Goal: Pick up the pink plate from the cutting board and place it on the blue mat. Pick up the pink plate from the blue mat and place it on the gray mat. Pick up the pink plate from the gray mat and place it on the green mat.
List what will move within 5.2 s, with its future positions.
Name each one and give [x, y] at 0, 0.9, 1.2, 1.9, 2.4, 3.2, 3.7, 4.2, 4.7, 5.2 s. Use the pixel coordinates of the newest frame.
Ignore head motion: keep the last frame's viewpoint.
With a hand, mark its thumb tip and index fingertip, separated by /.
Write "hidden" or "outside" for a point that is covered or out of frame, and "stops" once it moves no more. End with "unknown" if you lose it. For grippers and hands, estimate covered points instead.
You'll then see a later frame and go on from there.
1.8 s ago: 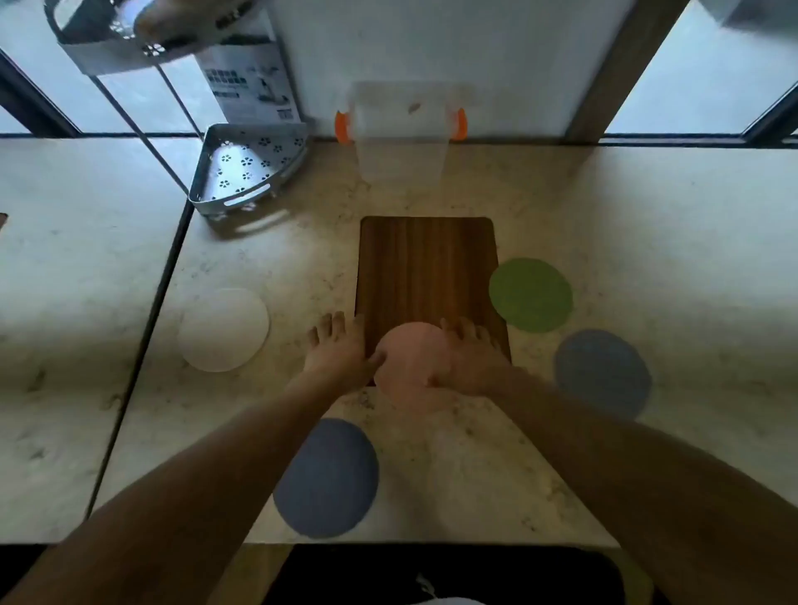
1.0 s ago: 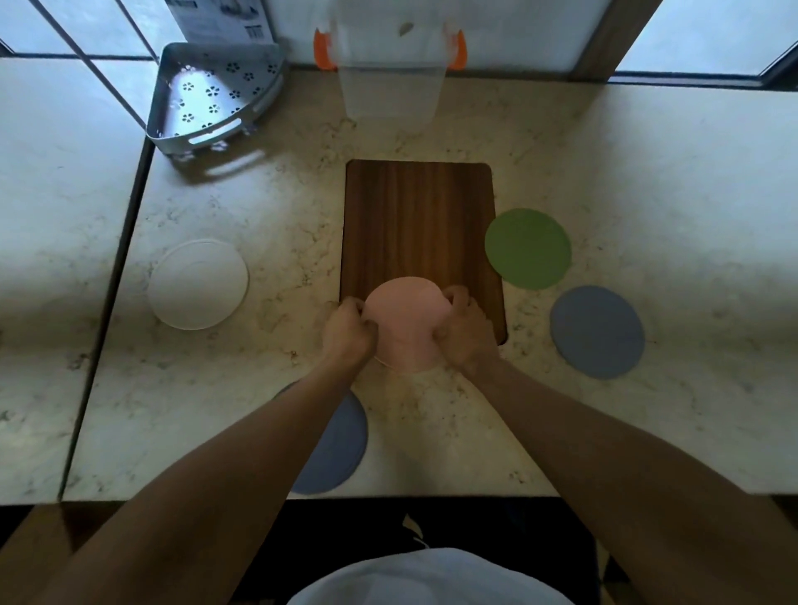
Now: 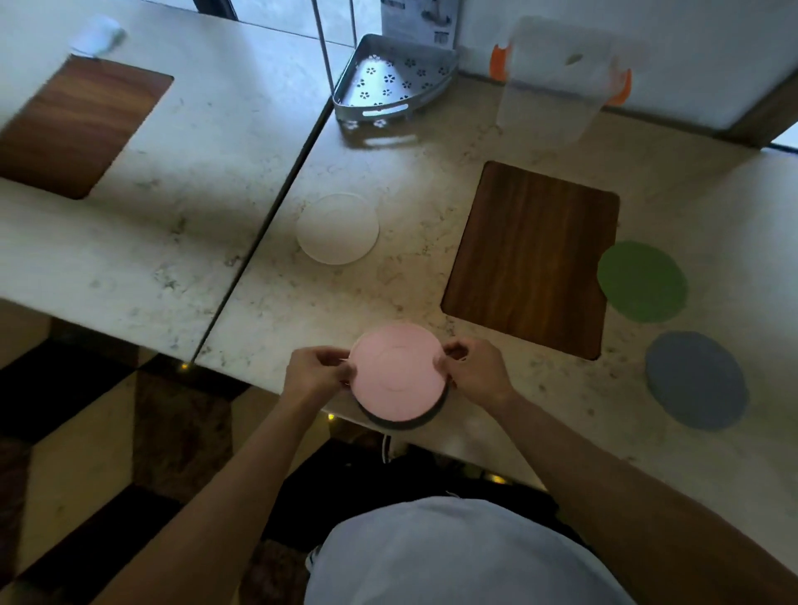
pink round silicone plate: [397, 371] [400, 383] [400, 385] [401, 384] [402, 387] [594, 371] [698, 374] stops
left hand: [352, 372]/[348, 361] [355, 384]/[358, 376] [354, 388]/[358, 376] [356, 379]/[357, 383] [361, 380]/[354, 375] [548, 342]/[558, 335] [648, 356]/[644, 347] [660, 351]/[657, 343] [667, 352]/[664, 357] [664, 350]/[656, 342]
right hand: [436, 358]/[438, 354] [441, 371]/[441, 362] [443, 372]/[439, 359] [444, 365]/[447, 371] [445, 375]/[441, 386] [643, 382]/[640, 384] [751, 380]/[746, 377] [755, 379]/[746, 376] [757, 381]/[745, 383] [750, 382]/[749, 380]

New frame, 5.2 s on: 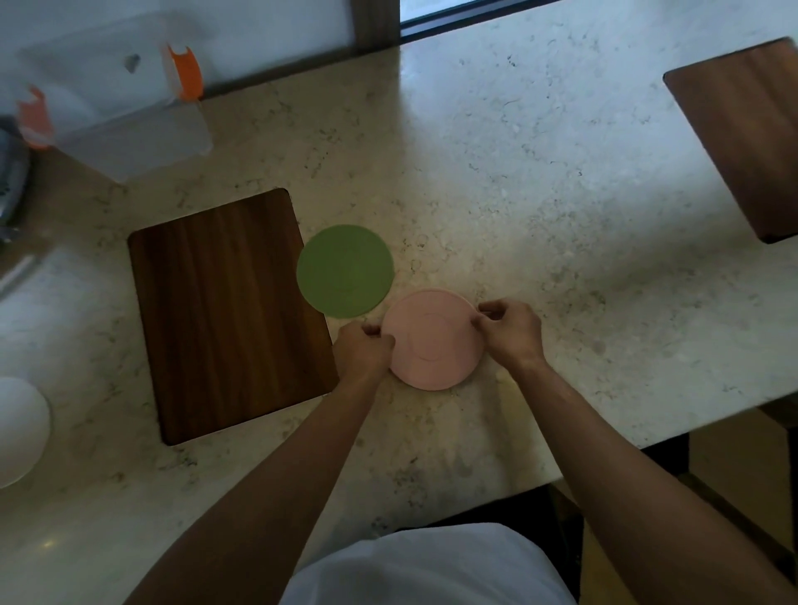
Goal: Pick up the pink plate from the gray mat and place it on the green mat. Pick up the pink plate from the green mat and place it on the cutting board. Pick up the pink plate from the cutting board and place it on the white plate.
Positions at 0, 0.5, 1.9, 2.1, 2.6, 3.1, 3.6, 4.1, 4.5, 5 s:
pink round silicone plate: [433, 339] [383, 303] [342, 271] [344, 273] [301, 323] [112, 418] outside outside outside outside
left hand: [388, 339]/[386, 329] [333, 308]/[335, 301] [301, 273]/[301, 269] [299, 278]/[295, 268] [254, 326]/[251, 321] [42, 441]/[49, 424] outside outside outside outside
right hand: [475, 315]/[478, 309] [420, 275]/[417, 271] [382, 251]/[383, 258] [381, 254]/[385, 252] [333, 297]/[344, 291] [142, 389]/[150, 379] [10, 414]/[29, 400] [19, 407]/[33, 395] [16, 403]/[27, 392] [15, 393]/[26, 382]

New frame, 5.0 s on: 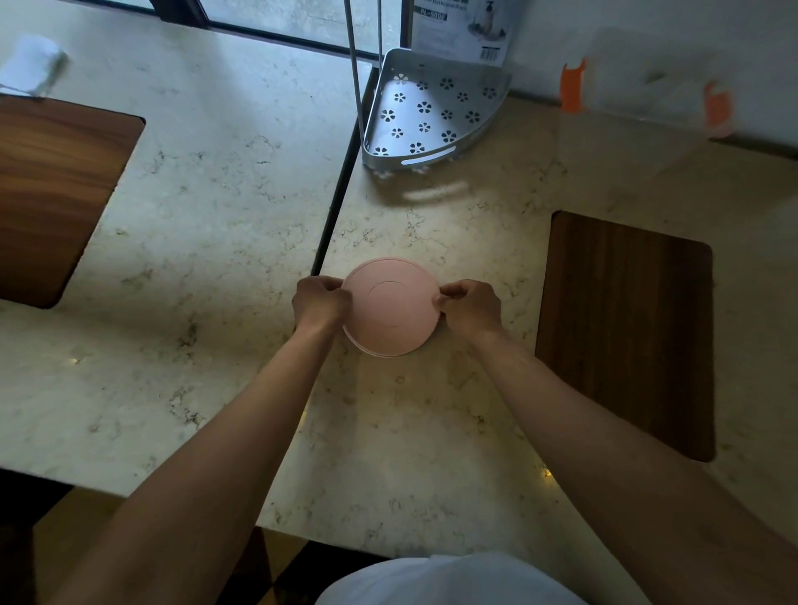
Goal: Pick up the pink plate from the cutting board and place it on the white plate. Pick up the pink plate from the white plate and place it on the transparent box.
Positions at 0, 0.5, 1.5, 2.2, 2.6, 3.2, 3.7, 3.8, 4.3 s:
pink round silicone plate: [390, 306] [391, 308] [382, 315] [507, 288] [664, 170] [713, 18] [656, 70] [656, 70] [663, 64]
green round mat: hidden hidden hidden hidden hidden outside [669, 31] [668, 31] [675, 25]
left hand: [345, 303]/[357, 289] [341, 300]/[352, 304] [332, 308]/[341, 302] [465, 265]/[466, 266] [602, 145]/[611, 137] [650, 14]/[650, 9] [613, 56]/[610, 49] [614, 57]/[609, 51] [621, 44]/[611, 37]
right hand: [435, 296]/[438, 291] [438, 299]/[434, 298] [429, 306]/[427, 313] [549, 274]/[548, 278] [709, 162]/[715, 167] [759, 30]/[763, 18] [698, 78]/[704, 68] [699, 74]/[704, 66] [712, 55]/[716, 53]

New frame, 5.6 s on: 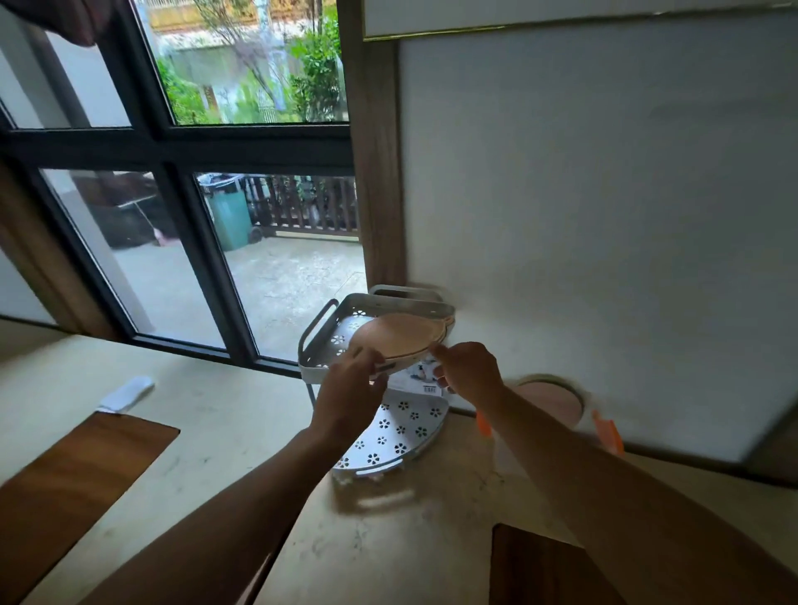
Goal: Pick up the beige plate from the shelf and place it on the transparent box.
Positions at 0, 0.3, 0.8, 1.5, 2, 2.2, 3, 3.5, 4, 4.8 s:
beige round plates with hanging tabs: [398, 337] [403, 335] [412, 318] [494, 378] [557, 415] [558, 399] [548, 401] [541, 406] stops
left hand: [384, 374]/[383, 366] [394, 359]/[395, 345] [393, 342]/[393, 333] [467, 361]/[455, 346] [493, 391]/[498, 387] [504, 374]/[505, 371] [510, 378]/[510, 378] [508, 383]/[510, 380] [510, 387]/[508, 383] [511, 390]/[507, 381]
right hand: [431, 343]/[435, 370] [422, 335]/[429, 356] [418, 301]/[415, 319] [528, 347]/[525, 361] [618, 379]/[609, 391] [625, 375]/[609, 383] [590, 388]/[585, 385] [582, 393]/[578, 387] [581, 399]/[580, 390] [581, 401]/[582, 388]

